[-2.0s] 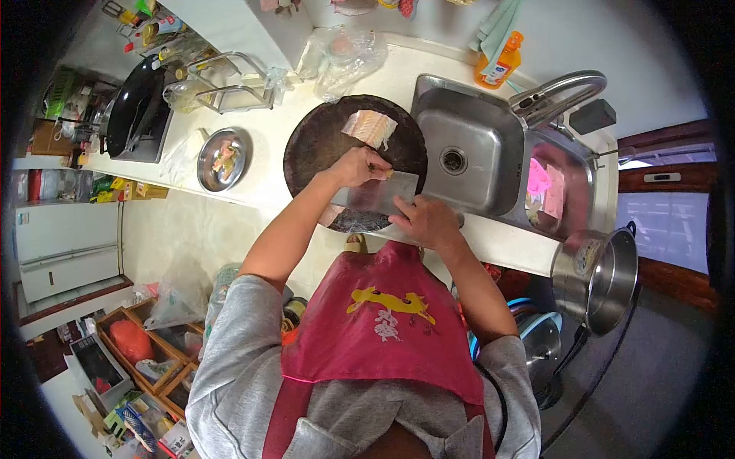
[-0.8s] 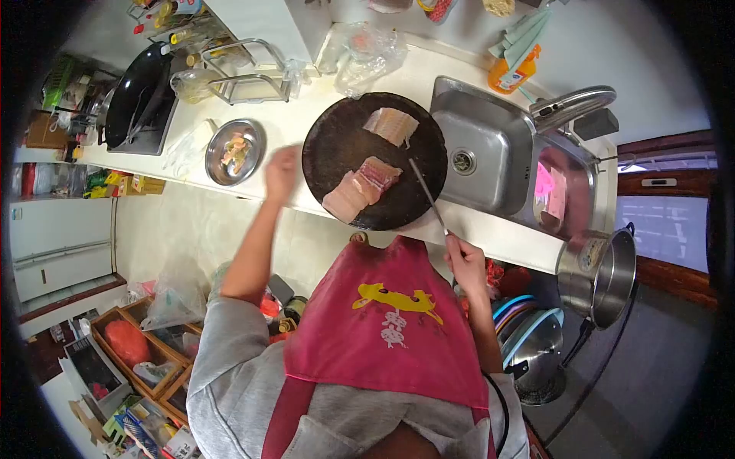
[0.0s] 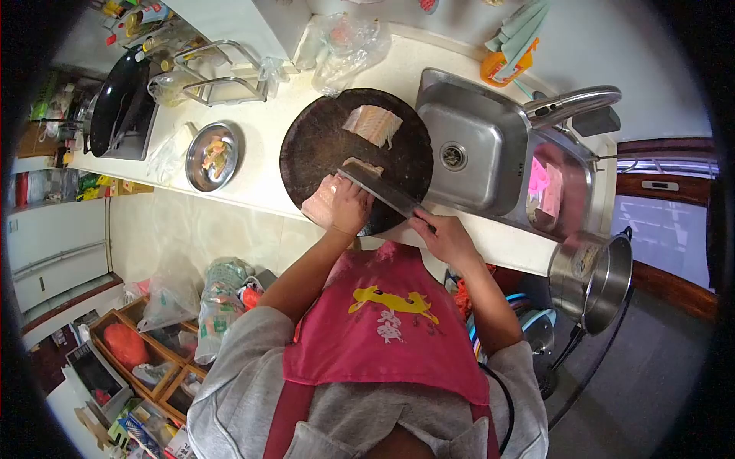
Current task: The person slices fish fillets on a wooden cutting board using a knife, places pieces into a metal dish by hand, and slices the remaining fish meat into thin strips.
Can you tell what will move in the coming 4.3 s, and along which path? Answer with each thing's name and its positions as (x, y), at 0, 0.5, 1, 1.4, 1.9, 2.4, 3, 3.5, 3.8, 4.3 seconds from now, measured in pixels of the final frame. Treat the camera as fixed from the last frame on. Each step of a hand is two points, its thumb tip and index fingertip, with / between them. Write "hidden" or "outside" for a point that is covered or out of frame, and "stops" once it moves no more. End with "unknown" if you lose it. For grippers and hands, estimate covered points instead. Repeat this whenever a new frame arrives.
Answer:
steel cleaver: (386, 193) (361, 176) (420, 196) (436, 229) (419, 234) (394, 228) (396, 226) (404, 224) (369, 235) (395, 196)
pink fish fillet: (325, 202) (324, 201) (331, 199) (331, 199) (331, 199) (331, 199) (331, 190) (313, 184) stops
square pink fish piece: (355, 177) (355, 177) (355, 177) (355, 177) (355, 177) (355, 177) (355, 177) (355, 177) (355, 177) (385, 144)
thin fish trimming: (365, 165) (365, 165) (365, 165) (425, 192) (357, 175) hidden hidden hidden hidden hidden
left hand: (371, 197)/(371, 183) (369, 191)/(369, 182) (333, 164)/(331, 158) (401, 184)/(413, 176) (337, 160)/(339, 147) (223, 180)/(216, 168) (336, 192)/(333, 178) (300, 178)/(306, 163) (294, 176)/(295, 160) (298, 177)/(301, 165)
right hand: (414, 223)/(418, 214) (388, 201)/(391, 193) (447, 234)/(450, 213) (448, 260)/(455, 238) (444, 268)/(450, 248) (415, 267)/(427, 252) (410, 264)/(409, 264) (428, 257)/(425, 260) (403, 260)/(405, 252) (420, 233)/(422, 226)

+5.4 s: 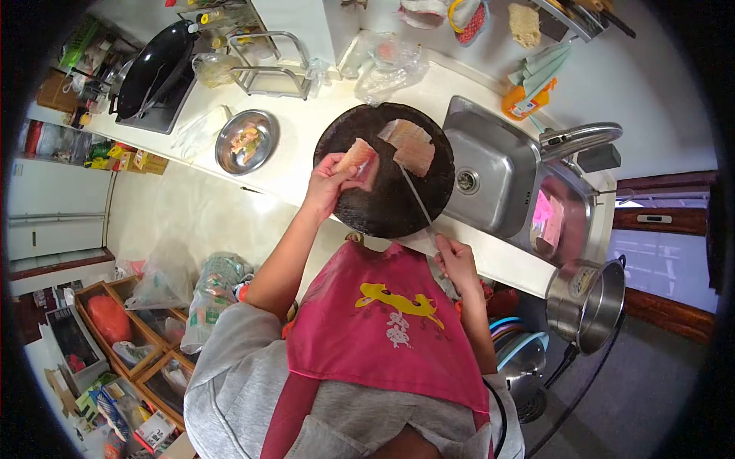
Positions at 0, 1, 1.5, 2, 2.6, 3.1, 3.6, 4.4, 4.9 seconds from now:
pink fish fillet: (359, 164) (372, 177) stops
left hand: (355, 169)/(356, 157) (247, 130)/(246, 124) (231, 128)/(239, 122) (220, 131)/(236, 128) (222, 130)/(240, 123) (236, 130)/(237, 122) (221, 124)/(232, 118) (324, 72)/(323, 57) (255, 128)/(257, 124)
right hand: (439, 237)/(433, 245) (435, 236)/(430, 249) (424, 238)/(422, 239) stops

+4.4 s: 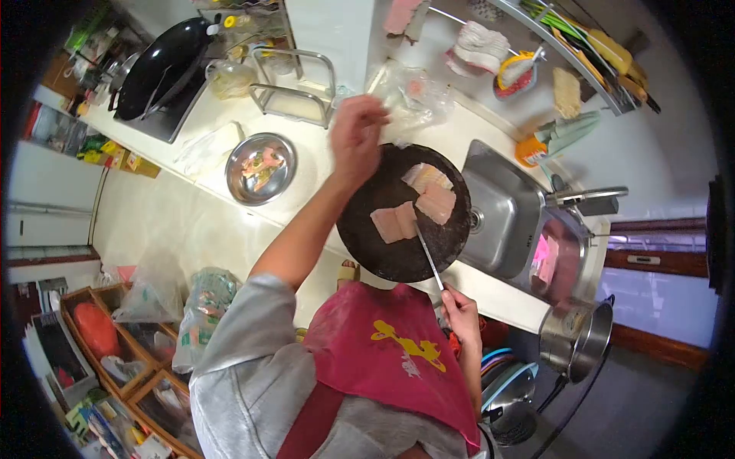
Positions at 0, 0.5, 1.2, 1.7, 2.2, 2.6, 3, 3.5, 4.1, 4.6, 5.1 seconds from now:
steel cleaver: (431, 262) (432, 257) (430, 258) (429, 259) (429, 259) (436, 259) (415, 258) (401, 248) (395, 239) (388, 237) (379, 241)
left hand: (376, 120)/(380, 105) (275, 158)/(276, 153) (252, 161)/(254, 162) (237, 156)/(241, 153) (240, 159)/(246, 149) (301, 182)/(305, 177) (372, 220)/(375, 211) (364, 216)/(364, 211) (363, 218)/(361, 211) (358, 216)/(356, 209) (356, 215)/(357, 210)
right hand: (444, 293)/(442, 286) (448, 291)/(444, 284) (442, 293)/(442, 284) (442, 293)/(441, 285) (442, 293)/(442, 285) (450, 296)/(445, 294) (435, 289)/(431, 303) (419, 283)/(409, 291) (409, 272)/(401, 285) (407, 273)/(397, 286) (399, 276)/(396, 268)

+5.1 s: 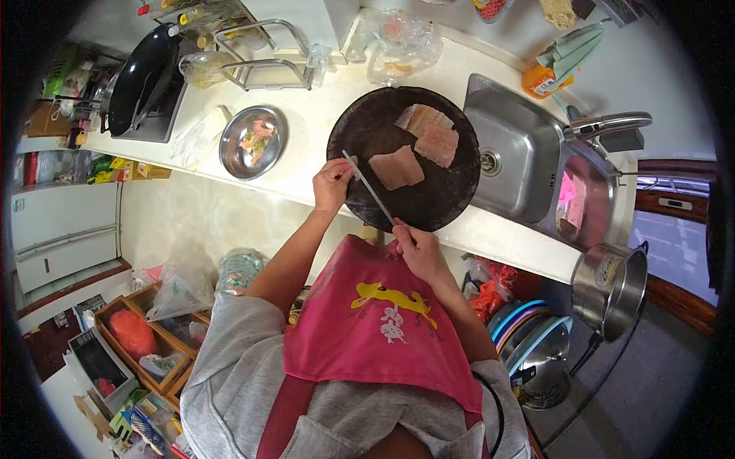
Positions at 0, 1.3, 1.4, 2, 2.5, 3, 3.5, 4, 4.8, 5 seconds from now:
steel cleaver: (372, 193) (401, 231) (402, 231) (407, 227) (407, 228) (410, 228) (425, 228) stops
left hand: (350, 170)/(350, 164) (360, 183)/(360, 175) (362, 189)/(360, 184) (246, 154)/(245, 152) (242, 139)/(244, 136) (300, 152)/(298, 149) (369, 172)/(367, 164) (367, 70)/(369, 56) (351, 83)/(359, 82) (354, 89)/(360, 80)
right hand: (398, 229)/(397, 221) (430, 264)/(434, 252) (431, 263)/(434, 253) (436, 262)/(435, 256) (433, 263)/(433, 257) (437, 261)/(436, 259) (452, 263)/(451, 275) stops

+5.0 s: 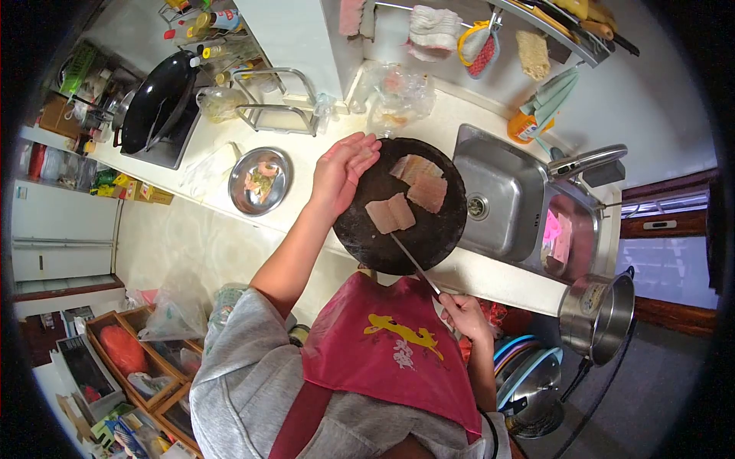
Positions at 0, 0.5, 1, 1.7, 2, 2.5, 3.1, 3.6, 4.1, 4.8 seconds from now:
steel cleaver: (418, 266) (416, 263) (447, 246) (427, 253) (420, 242) (376, 197) (440, 216) (434, 242) stops
pink fish fillet: (390, 213) (390, 213) (397, 213) (401, 226) (401, 225) (398, 221) (396, 233) (384, 221) (392, 241) (395, 239)
left hand: (357, 143)/(362, 135) (257, 172)/(254, 164) (390, 220)/(381, 214) (387, 236)/(382, 227) (398, 231)/(393, 222) (398, 231)/(394, 226) (397, 233)/(386, 223) (383, 222)/(380, 208) (400, 243)/(410, 234) (404, 236)/(392, 228)
right hand: (442, 296)/(441, 313) (439, 296)/(440, 312) (459, 279)/(452, 286) (449, 282)/(444, 298) (448, 270)/(448, 279) (406, 224)/(408, 235) (461, 245)/(461, 269) (453, 270)/(452, 284) (454, 270)/(454, 286) (452, 272)/(447, 273)

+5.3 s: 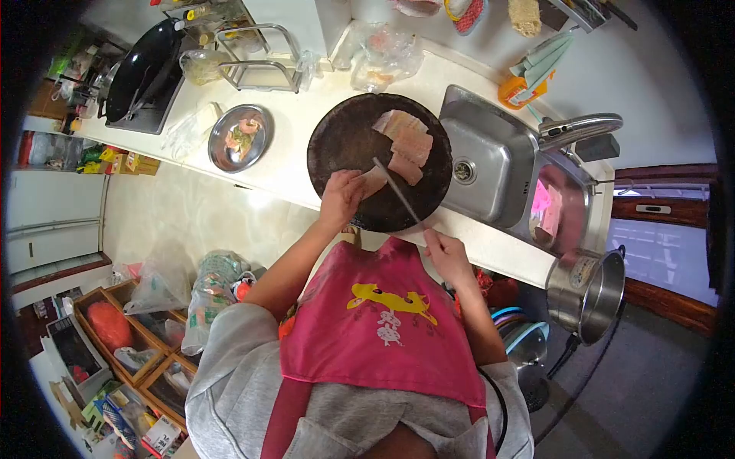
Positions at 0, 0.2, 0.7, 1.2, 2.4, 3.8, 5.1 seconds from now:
steel cleaver: (402, 197) (384, 207) (373, 194) (394, 210) (404, 203) (404, 183) (378, 195)
pink fish fillet: (369, 182) (374, 177) (374, 174) (364, 175) (366, 177) (364, 179) (354, 184)
left hand: (360, 190)/(364, 180) (370, 196)/(376, 185) (368, 203)/(373, 188) (367, 193)/(370, 180) stops
right hand: (427, 233)/(425, 232) (404, 248)/(411, 232) (383, 231)/(395, 217) (417, 240)/(423, 231) (427, 224)/(431, 231) (427, 215)/(428, 224) (409, 225)/(412, 225)

